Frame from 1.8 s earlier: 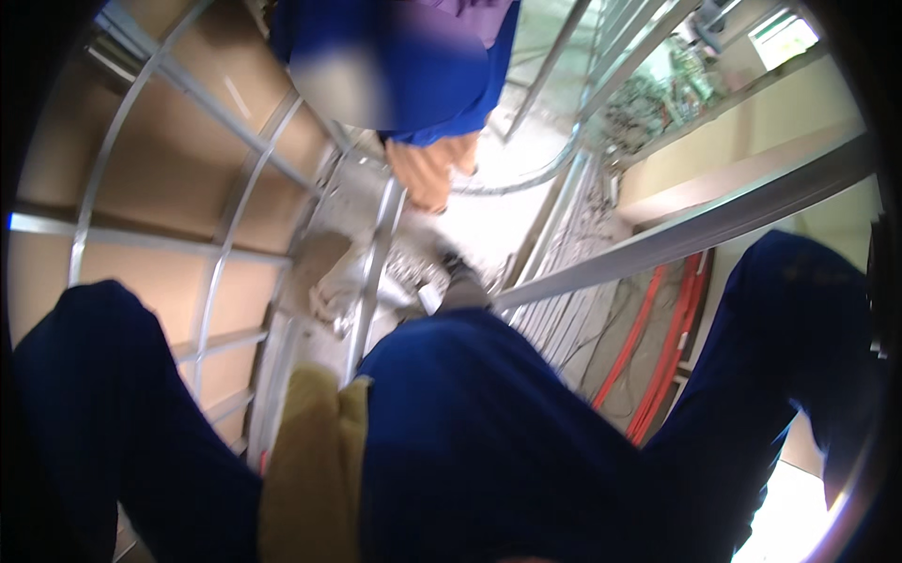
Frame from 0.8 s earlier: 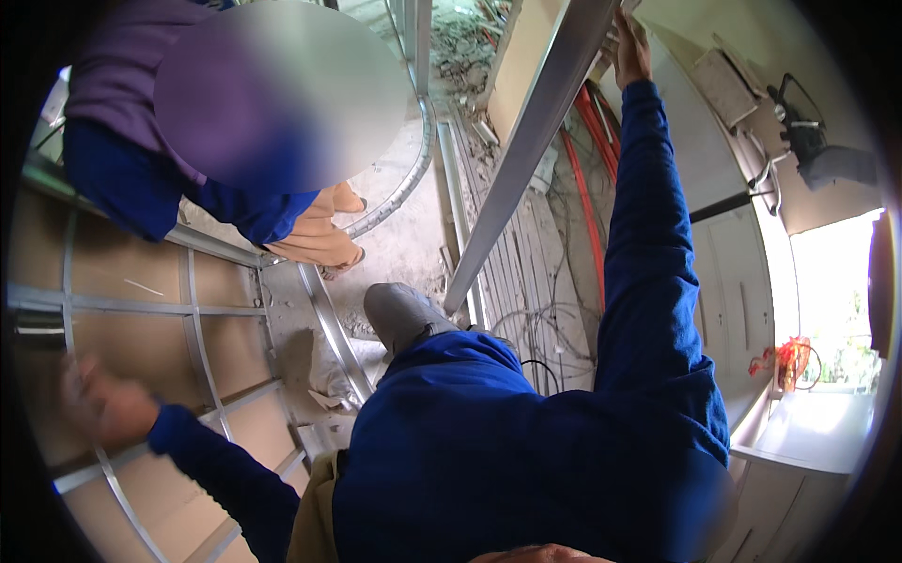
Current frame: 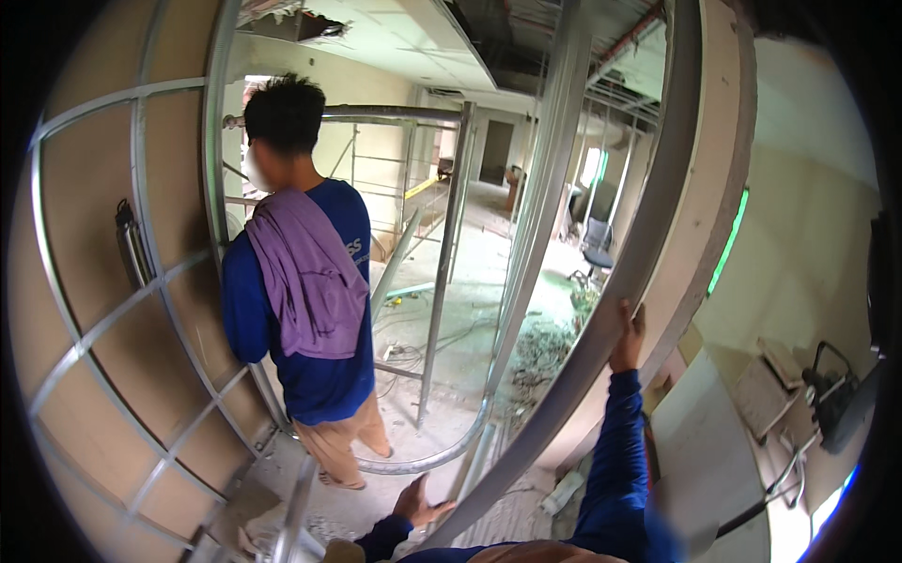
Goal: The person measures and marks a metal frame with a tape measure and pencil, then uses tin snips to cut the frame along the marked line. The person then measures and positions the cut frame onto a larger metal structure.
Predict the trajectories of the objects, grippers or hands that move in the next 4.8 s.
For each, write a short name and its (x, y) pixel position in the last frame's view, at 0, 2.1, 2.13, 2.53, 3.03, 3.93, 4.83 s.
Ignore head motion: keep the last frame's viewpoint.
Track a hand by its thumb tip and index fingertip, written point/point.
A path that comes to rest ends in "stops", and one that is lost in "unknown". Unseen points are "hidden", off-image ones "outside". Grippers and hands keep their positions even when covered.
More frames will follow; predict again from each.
long metal stud: (624, 289) (390, 485) (390, 488) (409, 433) (429, 370) (443, 277) (421, 242)
right hand: (620, 313)/(629, 299) (470, 504)/(435, 501) (464, 496)/(435, 492) (438, 469)/(430, 476) (462, 416)/(457, 419) (446, 268)/(446, 277) (429, 232)/(427, 240)

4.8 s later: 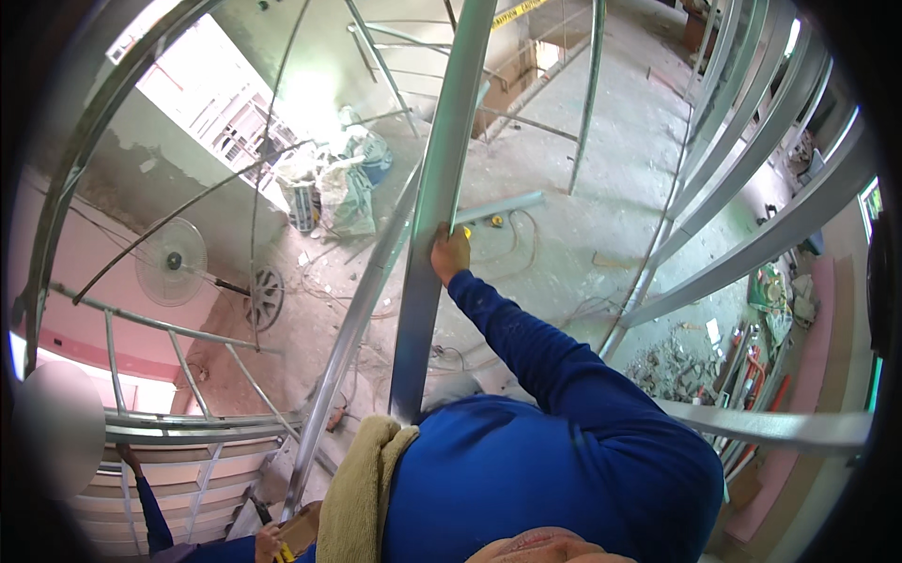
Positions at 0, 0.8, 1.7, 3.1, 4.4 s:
long metal stud: (430, 239) (506, 177) (538, 243) (532, 235) (532, 235)
long metal stud: (359, 310) (359, 310) (359, 310) (422, 293) (352, 284)
right hand: (443, 222)/(446, 233) (503, 172)/(506, 178) (536, 203)/(545, 211) (527, 150)/(501, 149) (458, 184)/(457, 178)

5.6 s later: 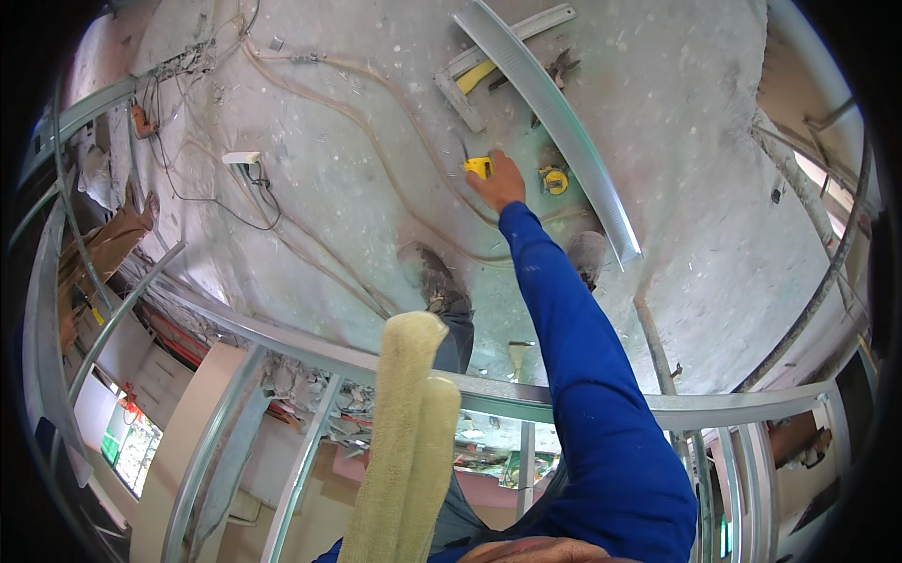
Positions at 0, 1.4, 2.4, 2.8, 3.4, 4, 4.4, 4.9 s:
short metal stud offcut: (564, 124) (564, 124) (595, 72) (624, 123) (696, 255) (652, 116) (640, 139) (640, 139)
yellow tape measure: (479, 167) (465, 323) (492, 371) (499, 384) (505, 369) (517, 385) (529, 400) (550, 428)
yellow pencil: hidden hidden hidden hidden (580, 160) (580, 160) (587, 168) outside
left hand: (429, 462)/(397, 440) (474, 290)/(461, 271) (479, 391)/(472, 367) (500, 382)/(498, 356) (501, 387)/(503, 357) (473, 411)/(472, 383) (479, 399)/(475, 365) (533, 360)/(534, 312)
right hand: (477, 176)/(497, 150) (473, 265)/(471, 296) (618, 157)/(629, 161) (622, 67)/(620, 62) (722, 232)/(710, 227) (643, 155)/(653, 152) (583, 167)/(594, 160) (547, 338)/(549, 327)

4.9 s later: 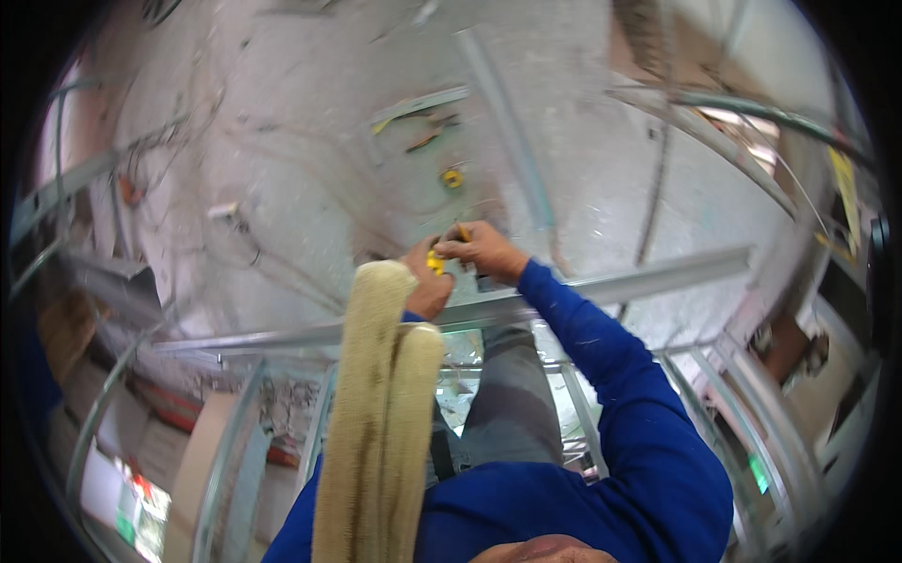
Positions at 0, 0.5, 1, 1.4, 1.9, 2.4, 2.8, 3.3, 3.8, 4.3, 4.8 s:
long metal stud: (458, 315) (458, 315) (458, 315) (458, 315) (460, 312) (500, 313) (510, 306) (489, 303) (492, 305) (478, 295) (481, 294)
yellow tape measure: (434, 262) (380, 316) (425, 344) (422, 358) (377, 421) (373, 398) (456, 331) (458, 306) (465, 294) stops
yellow pencil: (464, 234) (740, 389) (677, 326) (656, 361) (599, 434) (697, 418) (730, 368) (709, 340) (747, 355) (740, 327) (734, 313)
left hand: (444, 272)/(435, 241) (407, 327)/(373, 314) (441, 340)/(428, 340) (432, 356)/(427, 359) (394, 397)/(392, 405) (392, 384)/(384, 385) (479, 328)/(459, 334) (479, 304)/(460, 303) (485, 293)/(468, 286) stops
right hand: (442, 247)/(445, 246) (572, 254)/(567, 248) (679, 252)/(667, 259) (639, 251)/(635, 251) (543, 290)/(519, 303) (619, 278)/(607, 277) (659, 261)/(653, 262) (658, 268)/(653, 268) (661, 261)/(653, 242) (636, 250)/(633, 251) (633, 251)/(632, 251)

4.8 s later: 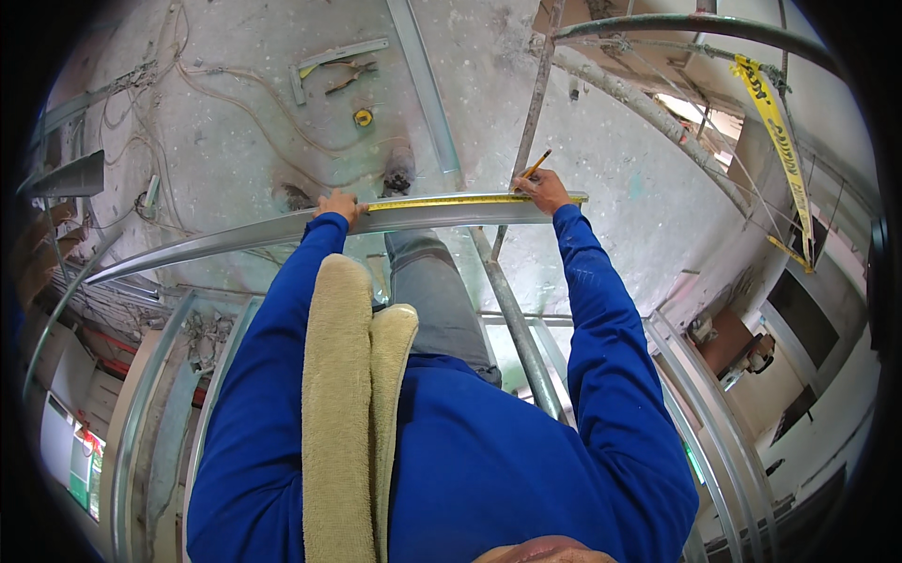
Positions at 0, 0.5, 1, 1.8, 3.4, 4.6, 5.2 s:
long metal stud: (369, 217) (368, 217) (366, 218) (264, 234) (427, 168) stops
yellow tape measure: (352, 210) (353, 209) (353, 209) (345, 212) (310, 162) (331, 135) (331, 135)
yellow pencil: (533, 170) (536, 169) (537, 171) (487, 171) (379, 122) (415, 74) (468, 212)
metal try square: (334, 55) (334, 55) (334, 55) (334, 55) (334, 55) (288, 82) (347, 119)
right hand: (515, 180)/(518, 183) (516, 181)/(518, 184) (517, 182)/(520, 185) (492, 181)/(500, 190) (369, 135)/(386, 130) (393, 82)/(406, 86) (460, 197)/(460, 198)

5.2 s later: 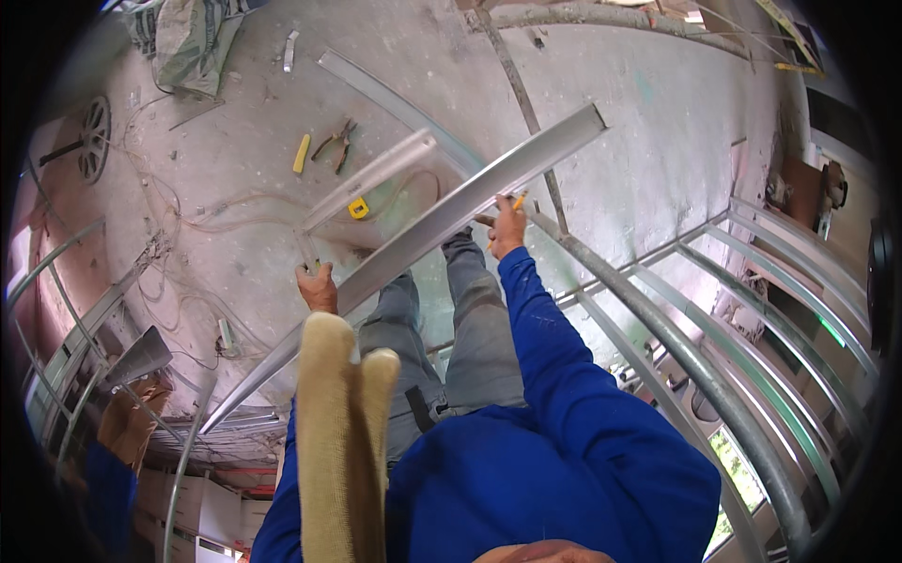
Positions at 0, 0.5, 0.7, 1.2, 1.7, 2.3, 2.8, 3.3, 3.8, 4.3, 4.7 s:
yellow pencil: (517, 204) (559, 237) (556, 263) (545, 229) (486, 173) (538, 198) (537, 179) (531, 146) (516, 126) (516, 122) (537, 162)
metal try square: (359, 184) (486, 171) (508, 163) (523, 156) (514, 149) (510, 142) (509, 139) (503, 132) stops
left hand: (325, 264)/(314, 264) (409, 189)/(386, 174) (447, 163)/(425, 149) (472, 136)/(447, 144) (461, 129)/(438, 134) (458, 125)/(438, 126) (460, 124)/(441, 123) stops
right hand: (502, 194)/(503, 195) (573, 218)/(551, 223) (547, 253)/(537, 263) (528, 227)/(524, 229) (470, 179)/(474, 165) (540, 178)/(522, 190) (532, 163)/(520, 169) (521, 137)/(524, 137) (508, 120)/(512, 119) (510, 118)/(512, 117) (531, 156)/(533, 154)

